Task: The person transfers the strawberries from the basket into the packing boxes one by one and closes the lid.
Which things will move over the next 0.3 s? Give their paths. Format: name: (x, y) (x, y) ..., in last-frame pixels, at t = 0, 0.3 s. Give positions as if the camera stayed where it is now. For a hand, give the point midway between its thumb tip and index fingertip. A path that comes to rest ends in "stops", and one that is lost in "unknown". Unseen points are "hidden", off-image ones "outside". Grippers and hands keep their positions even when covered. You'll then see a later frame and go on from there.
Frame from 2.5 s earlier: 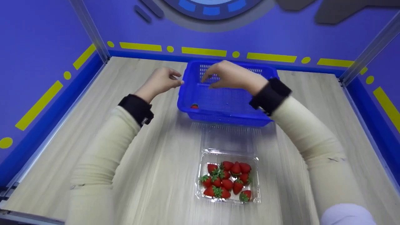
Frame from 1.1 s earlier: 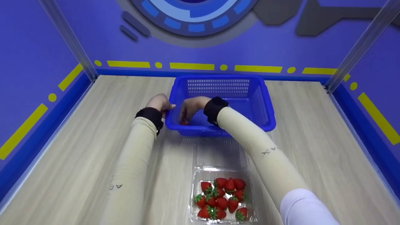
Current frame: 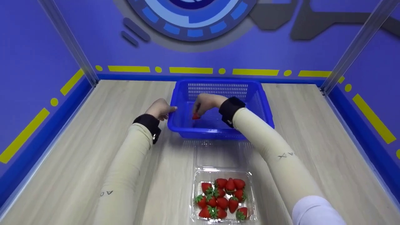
red strawberry: (196, 116) (205, 107)
left hand: (176, 112) (176, 100)
right hand: (199, 117) (207, 110)

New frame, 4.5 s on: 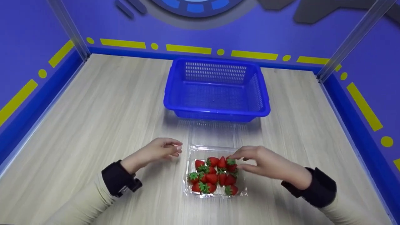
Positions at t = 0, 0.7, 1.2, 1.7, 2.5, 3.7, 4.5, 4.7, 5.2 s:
clear plastic clamshell box: (215, 173) (215, 173) (215, 171) (213, 179) (216, 150) (217, 149) (216, 149) (217, 147) (218, 145)
left hand: (183, 149) (184, 139) (194, 143) (194, 147) (199, 123) (183, 136) (194, 161) (196, 158) (200, 164)
right hand: (236, 165) (249, 140) (239, 146) (239, 151) (239, 127) (245, 130) (241, 152) (239, 156) (238, 159)

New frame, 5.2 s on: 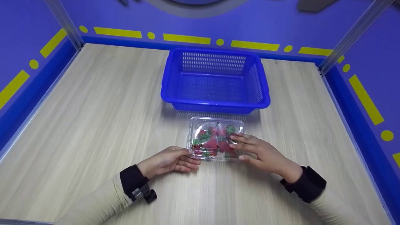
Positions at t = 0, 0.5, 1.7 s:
clear plastic clamshell box: (216, 139) (215, 136) (214, 131)
left hand: (198, 158) (197, 154) (196, 148)
right hand: (237, 154) (236, 153) (244, 149)

